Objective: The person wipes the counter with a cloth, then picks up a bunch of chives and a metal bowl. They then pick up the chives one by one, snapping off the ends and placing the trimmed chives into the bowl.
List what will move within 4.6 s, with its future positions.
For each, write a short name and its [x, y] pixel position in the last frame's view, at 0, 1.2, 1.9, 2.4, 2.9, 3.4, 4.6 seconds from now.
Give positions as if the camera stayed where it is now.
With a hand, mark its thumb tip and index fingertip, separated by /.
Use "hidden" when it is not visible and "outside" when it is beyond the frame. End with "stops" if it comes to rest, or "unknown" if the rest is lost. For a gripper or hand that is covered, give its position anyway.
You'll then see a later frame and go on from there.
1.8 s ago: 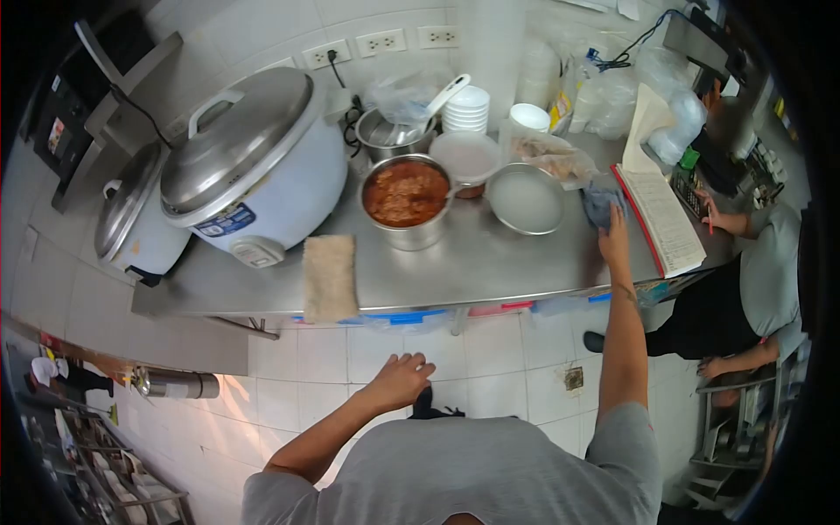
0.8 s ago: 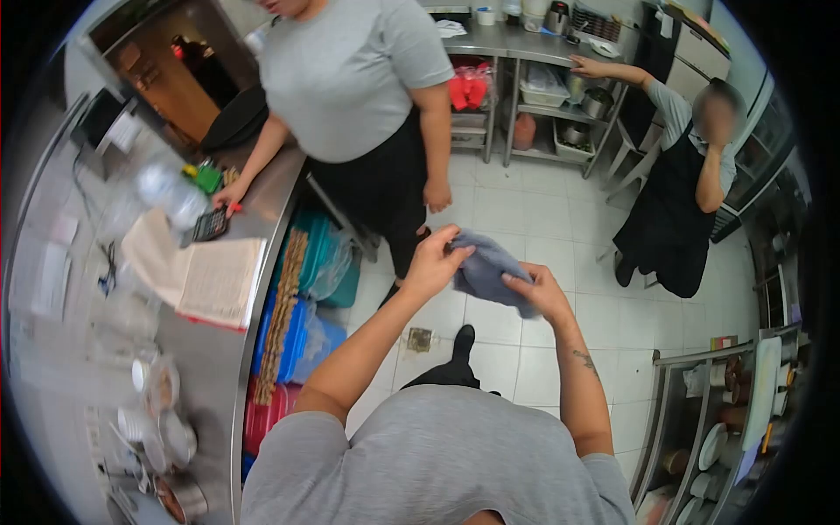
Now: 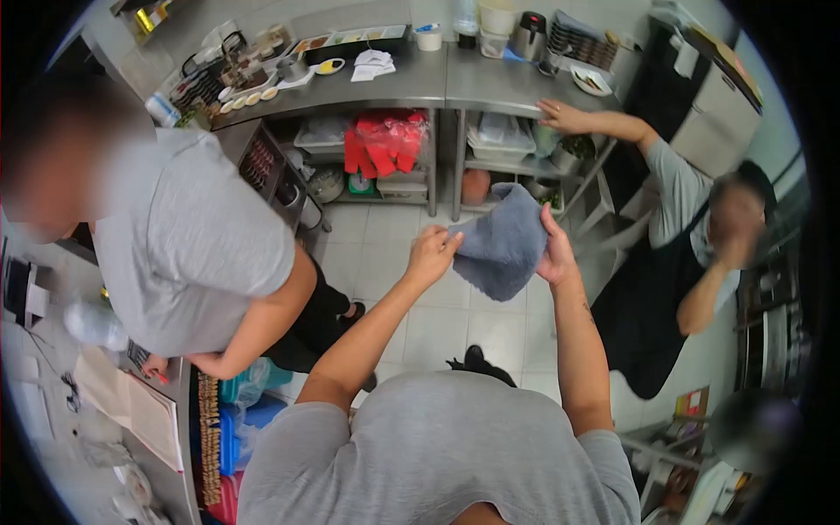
blue-grey cloth: [503, 244] [397, 20] [492, 58] [451, 47] [334, 73] [342, 60] [233, 82]
stack of white paper slips: [373, 64] [373, 64] [373, 64] [373, 64] [367, 69] [399, 56] [380, 62]
left hand: [457, 236]/[449, 240] [390, 22]/[380, 23] [525, 97]/[528, 87] [472, 73]/[471, 65] [335, 92]/[333, 81] [367, 71]/[366, 60] [264, 91]/[259, 79]
right hand: [544, 206]/[517, 205] [407, 37]/[408, 36] [555, 67]/[563, 67] [472, 43]/[470, 42] [365, 52]/[367, 56] [405, 29]/[401, 38] [265, 86]/[264, 92]

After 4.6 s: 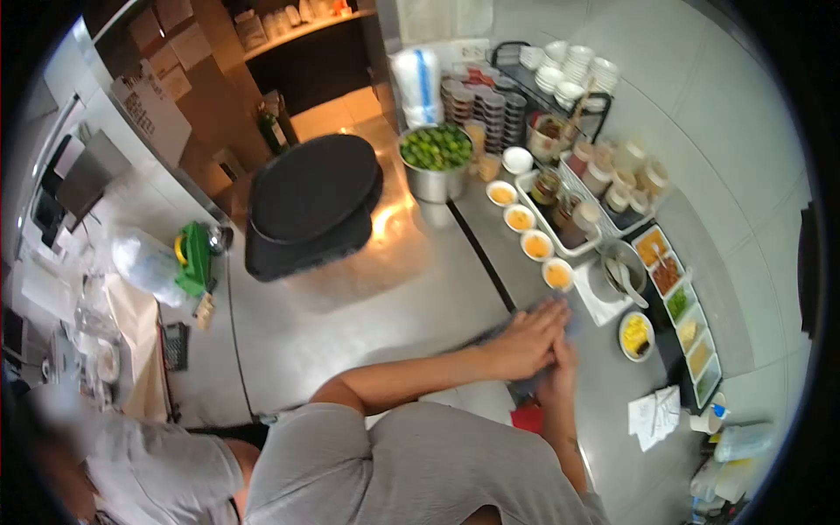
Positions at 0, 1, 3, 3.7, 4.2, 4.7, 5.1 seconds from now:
blue-grey cloth: [532, 346] [609, 384] [627, 385] stops
metal bowl: hidden hidden [325, 127] [404, 289] [380, 291] [380, 291] [406, 297]
bunch of chives: hidden hidden [321, 55] [391, 255] [402, 254] [349, 229] [324, 214]
right hand: [562, 338]/[552, 323] [624, 393]/[636, 387] [673, 336]/[674, 333] [460, 293]/[466, 276] [417, 255]/[419, 257] [394, 215]/[383, 221] [451, 285]/[457, 277]

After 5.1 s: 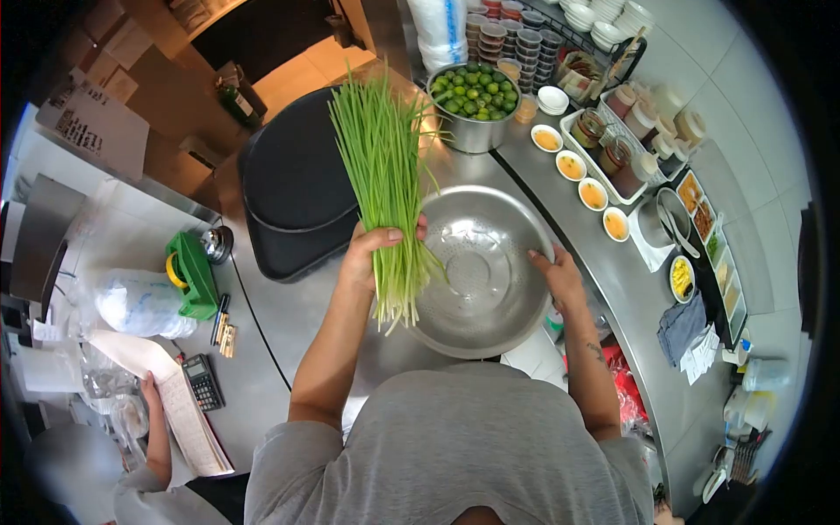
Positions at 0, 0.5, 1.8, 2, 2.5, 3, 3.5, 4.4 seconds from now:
blue-grey cloth: [680, 327] [680, 327] [677, 346] [635, 359] [487, 255] [477, 261] [544, 390] [679, 356]
metal bowl: [476, 272] [512, 272] [530, 292] [530, 292] [512, 288] [548, 333] [503, 273] [561, 305]
bunch of chives: [386, 197] [373, 200] [339, 309] stops
left hand: [397, 235]/[415, 206] [382, 263]/[405, 215] [536, 331]/[533, 317] [608, 344]/[608, 332] [490, 259]/[500, 228] [469, 269]/[490, 249] [522, 368]/[535, 342] [662, 358]/[673, 337]
right hand: [532, 254]/[531, 241] [578, 272]/[576, 262] [683, 356]/[686, 350] [622, 392]/[634, 375] [549, 278]/[558, 246] [574, 270]/[575, 239] [548, 237]/[548, 218] [701, 355]/[715, 347]

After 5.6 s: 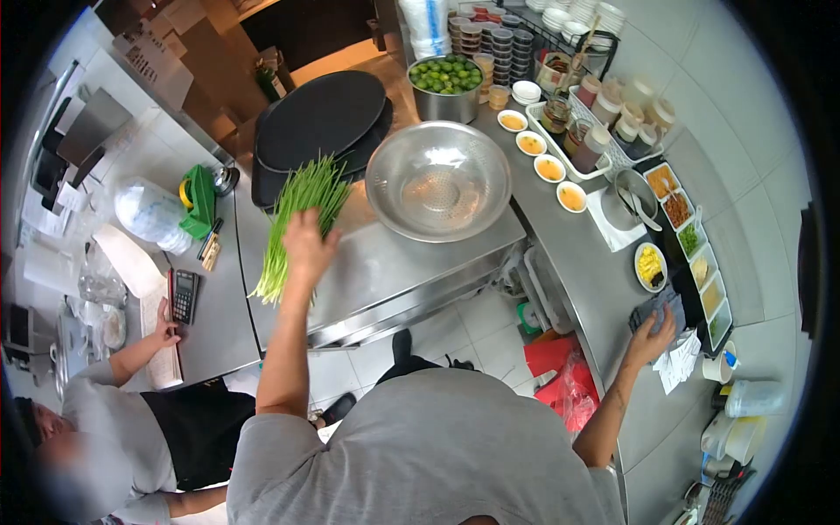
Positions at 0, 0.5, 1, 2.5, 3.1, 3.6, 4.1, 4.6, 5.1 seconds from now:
metal bowl: [438, 181] [407, 172] [421, 179] stops
bunch of chives: [299, 226] [319, 219] [298, 213] [263, 199] stops
single chive stalk: hidden hidden hidden [347, 190] [333, 176] [354, 165] [363, 167] [376, 165] [391, 134]
left hand: [338, 232]/[319, 207] [311, 225]/[295, 193] [282, 214]/[270, 204] [283, 227]/[285, 216] [330, 176]/[334, 179] [348, 187]/[349, 187] [347, 187]/[345, 189] [335, 232]/[329, 230] [333, 211]/[329, 200]
right hand: [654, 310]/[665, 303] [477, 195]/[495, 167] [465, 168]/[474, 144] [352, 195]/[351, 181] [340, 201]/[339, 185] [356, 177]/[356, 175] [362, 177]/[364, 175] [379, 159]/[381, 160] [382, 161]/[385, 157]

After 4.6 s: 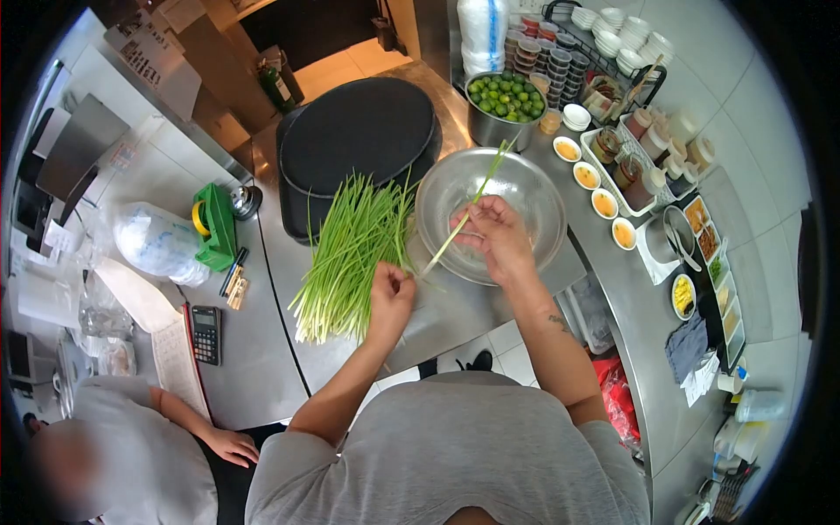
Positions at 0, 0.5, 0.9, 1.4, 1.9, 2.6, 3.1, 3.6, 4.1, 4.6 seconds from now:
single chive stalk: [469, 213] [485, 177] [485, 193] [511, 204] [509, 209] [500, 226] [515, 218] [521, 210] [497, 220] [498, 219]
left hand: [408, 279]/[401, 277] [415, 263]/[410, 249] [444, 167]/[442, 143] [465, 180]/[471, 161] [473, 216]/[482, 188] [465, 227]/[470, 217] [387, 185]/[388, 185] [398, 268]/[402, 258] [430, 200]/[433, 195] [416, 284]/[418, 276]
right hand: [474, 206]/[472, 206] [475, 208]/[477, 203] [499, 226]/[497, 221] [532, 221]/[528, 216] [528, 226]/[523, 223] [529, 236]/[525, 230] [530, 230]/[529, 229] [535, 224]/[531, 223] [512, 230]/[507, 228] [521, 211]/[537, 185]

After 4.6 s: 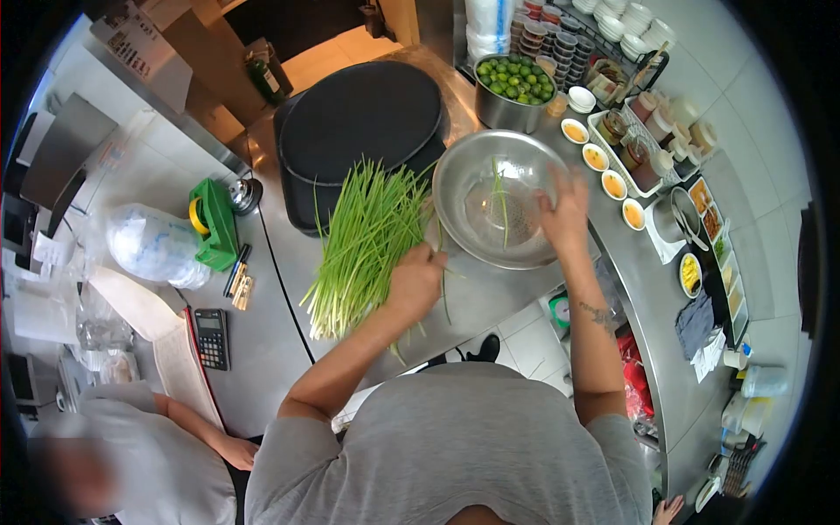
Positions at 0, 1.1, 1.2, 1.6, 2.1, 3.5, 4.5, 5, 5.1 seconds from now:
metal bowl: [504, 199] [534, 214] stops
single chive stalk: hidden [470, 213] [478, 214] [538, 239] [525, 222] [550, 197] stops
left hand: [438, 272]/[439, 264] [493, 279]/[496, 269] [495, 306]/[503, 301] [442, 215]/[449, 199] [449, 163]/[451, 149] [421, 290]/[418, 263] [468, 246]/[465, 246] [476, 265]/[476, 268] [472, 264]/[473, 267]
right hand: [542, 194]/[556, 167] [463, 215]/[451, 231] [477, 221]/[466, 234] [530, 228]/[520, 236] [532, 220]/[521, 229] [449, 276]/[445, 281] [486, 263]/[484, 261] [486, 254]/[482, 253] [485, 253]/[481, 252]

